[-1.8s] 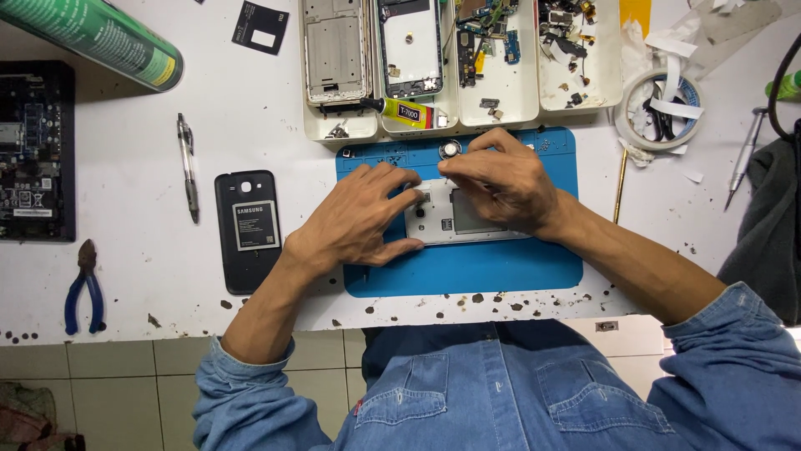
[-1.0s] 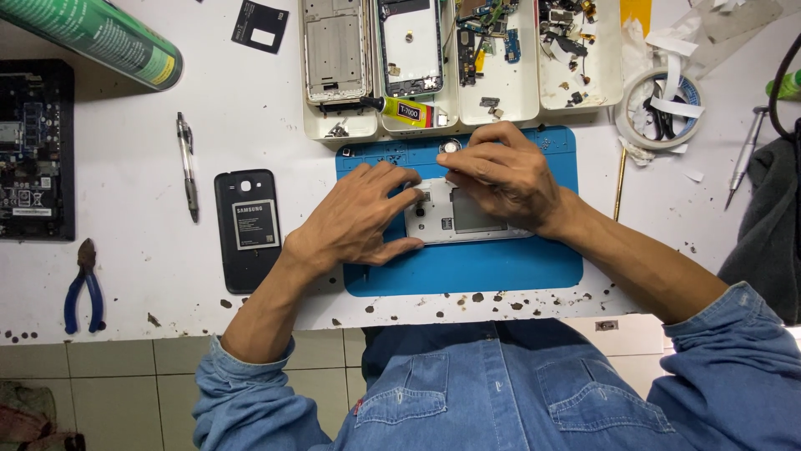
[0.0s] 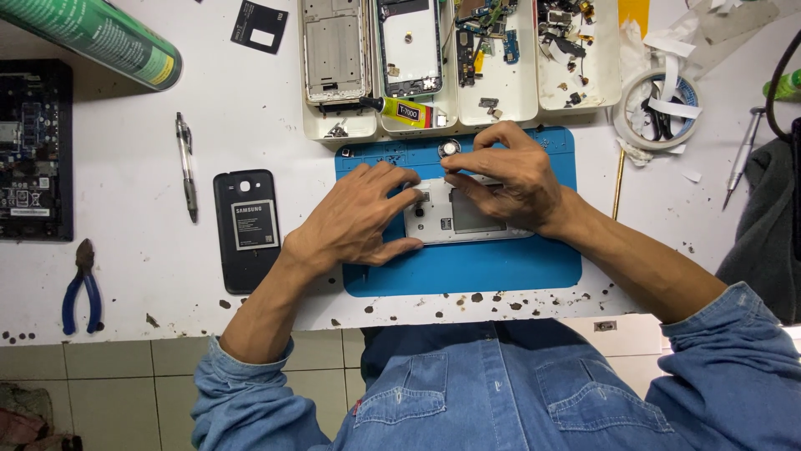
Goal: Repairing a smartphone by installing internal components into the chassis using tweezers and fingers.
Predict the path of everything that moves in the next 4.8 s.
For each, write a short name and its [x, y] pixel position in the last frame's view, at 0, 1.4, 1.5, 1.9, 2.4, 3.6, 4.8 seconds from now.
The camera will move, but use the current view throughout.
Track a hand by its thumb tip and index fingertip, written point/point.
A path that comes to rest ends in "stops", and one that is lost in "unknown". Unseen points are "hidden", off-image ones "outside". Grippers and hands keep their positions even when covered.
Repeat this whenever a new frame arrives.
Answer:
small black-handled precision screwdriver: [453, 169] [450, 172] [450, 173] [449, 174] [450, 172] [522, 184] [540, 145]
right hand: [450, 169]/[443, 161] [451, 173]/[433, 166] [450, 173]/[430, 166] [453, 171]/[433, 169] [451, 171]/[438, 169] [506, 236]/[506, 172] [526, 155]/[515, 145]

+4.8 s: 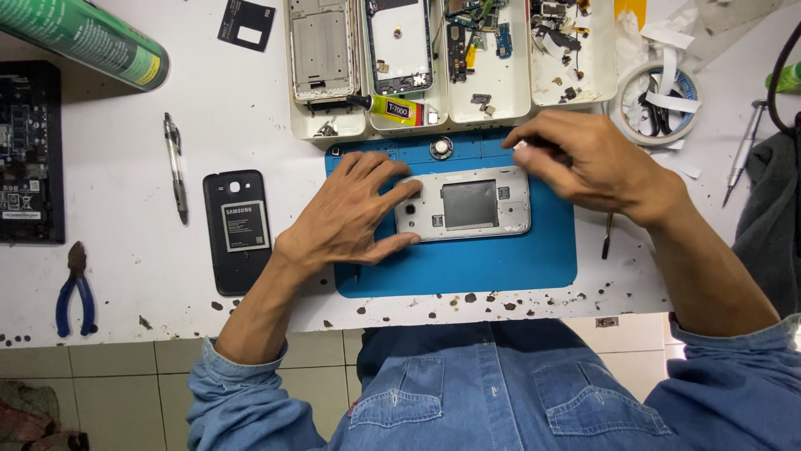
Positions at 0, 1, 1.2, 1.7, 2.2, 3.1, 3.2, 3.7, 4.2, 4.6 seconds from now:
small black-handled precision screwdriver: [532, 143] [487, 146] [476, 153] [472, 156] [475, 154] [537, 130] [545, 116] [568, 85] [564, 89] [482, 130]
left hand: [422, 241]/[417, 187] [441, 204]/[439, 157] [441, 207]/[438, 160] [443, 213]/[437, 161] [442, 215]/[439, 160] [441, 227]/[436, 169] [446, 243]/[433, 180] [442, 243]/[433, 179] [315, 148]/[310, 147] [331, 155]/[331, 148]
right hand: [518, 154]/[507, 144] [490, 148]/[488, 146] [483, 157]/[476, 155] [479, 159]/[474, 155] [479, 156]/[475, 151] [534, 132]/[525, 124] [542, 121]/[535, 105] [565, 78]/[570, 59] [564, 79]/[570, 59] [472, 132]/[469, 122]

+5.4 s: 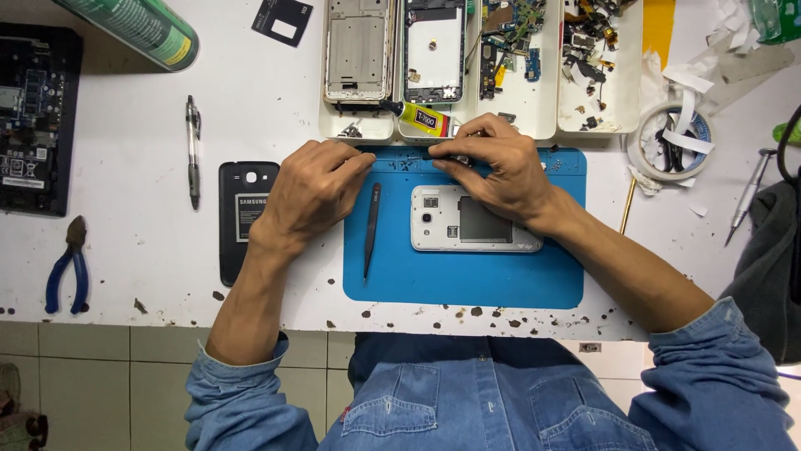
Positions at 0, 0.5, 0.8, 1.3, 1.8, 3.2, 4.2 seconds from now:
small black-handled precision screwdriver: [448, 155] [444, 160] [443, 160] [443, 162] [445, 158] [460, 144] [445, 152]
black tweezers: [372, 229] [372, 229] [372, 229] [372, 229] [372, 229] [374, 243] [365, 174]
left hand: [364, 161]/[371, 163] [366, 161]/[372, 165] [366, 161]/[372, 166] [365, 161]/[370, 166] [367, 164]/[372, 166] [360, 236]/[371, 237] [353, 179]/[363, 174]

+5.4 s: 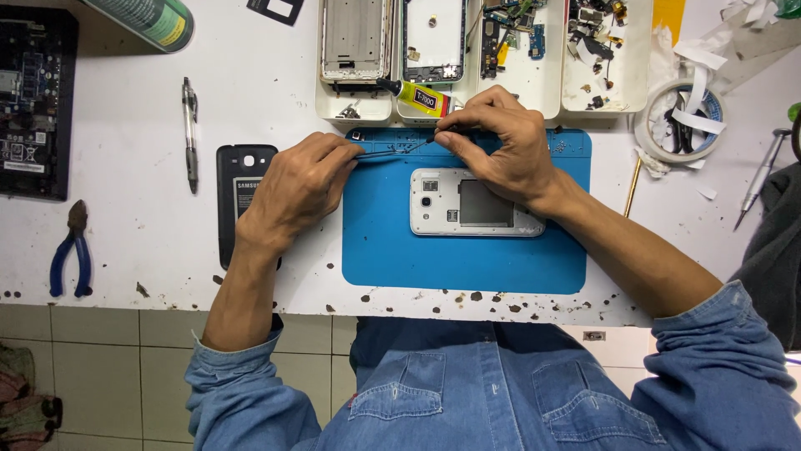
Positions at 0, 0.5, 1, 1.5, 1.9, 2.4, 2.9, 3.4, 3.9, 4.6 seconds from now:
small black-handled precision screwdriver: [443, 133] [443, 133] [443, 132] [442, 132] [443, 132] [442, 133] [453, 118] [541, 123] [543, 143] [538, 149]
black tweezers: [369, 154] [369, 154] [370, 154] [370, 156] [370, 155] [370, 156] [368, 152] [364, 155] [384, 215] [362, 224]
left hand: [354, 156]/[361, 156] [355, 157]/[363, 154] [358, 159]/[363, 156] [358, 159]/[362, 158] [357, 159]/[364, 158] [357, 159]/[363, 159] [354, 157]/[357, 147] [353, 162]/[358, 151] [386, 215]/[386, 219] [407, 199]/[403, 198]
right hand: [442, 131]/[441, 124] [441, 133]/[440, 126] [441, 133]/[440, 125] [443, 131]/[441, 126] [440, 133]/[441, 127] [441, 133]/[440, 126] [451, 121]/[456, 110] [542, 125]/[544, 112] [550, 129]/[550, 125] [546, 135]/[548, 131]

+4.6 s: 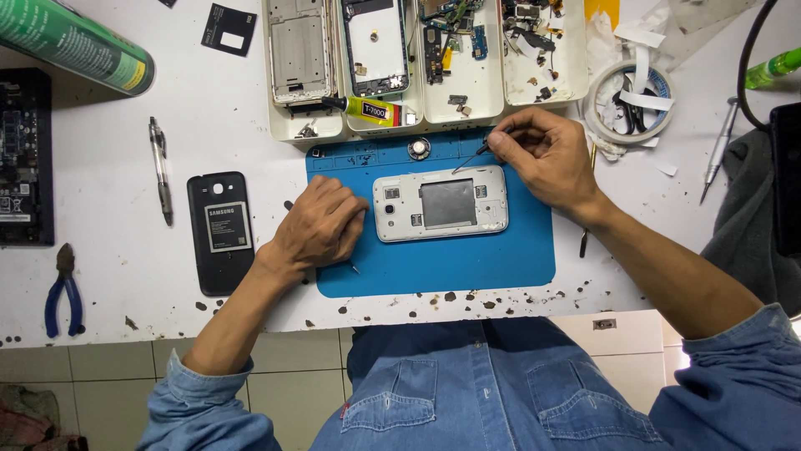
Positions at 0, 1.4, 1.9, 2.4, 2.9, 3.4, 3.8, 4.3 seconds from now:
small black-handled precision screwdriver: [486, 147] [486, 144] [475, 158] stops
black tweezers: [325, 238] [309, 225] stops
left hand: [366, 209]/[364, 209] [443, 212]/[454, 174] [438, 210]/[448, 175] [437, 208]/[445, 175] [438, 207]/[446, 175] [438, 209]/[446, 176] [443, 211]/[453, 175] [443, 211]/[453, 175]
right hand: [490, 133]/[493, 129] [491, 131]/[494, 128] [481, 150]/[480, 143] [480, 152]/[478, 144] [479, 152]/[476, 145] [479, 156]/[476, 146] [478, 156]/[475, 146] [481, 145]/[478, 139]

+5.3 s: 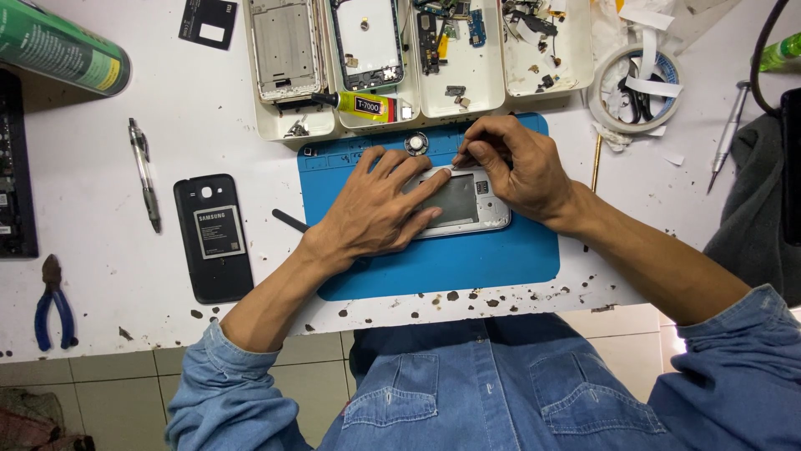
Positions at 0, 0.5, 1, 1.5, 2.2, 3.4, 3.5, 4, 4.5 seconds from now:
small black-handled precision screwdriver: [466, 152] [465, 152] [462, 155] [459, 164] stops
right hand: [467, 144]/[463, 136] [468, 142]/[465, 135] [463, 149]/[460, 141] [459, 165]/[453, 159] [461, 167]/[458, 165] [456, 169]/[455, 163] [455, 172]/[449, 161] [466, 164]/[445, 152] [458, 165]/[441, 153]

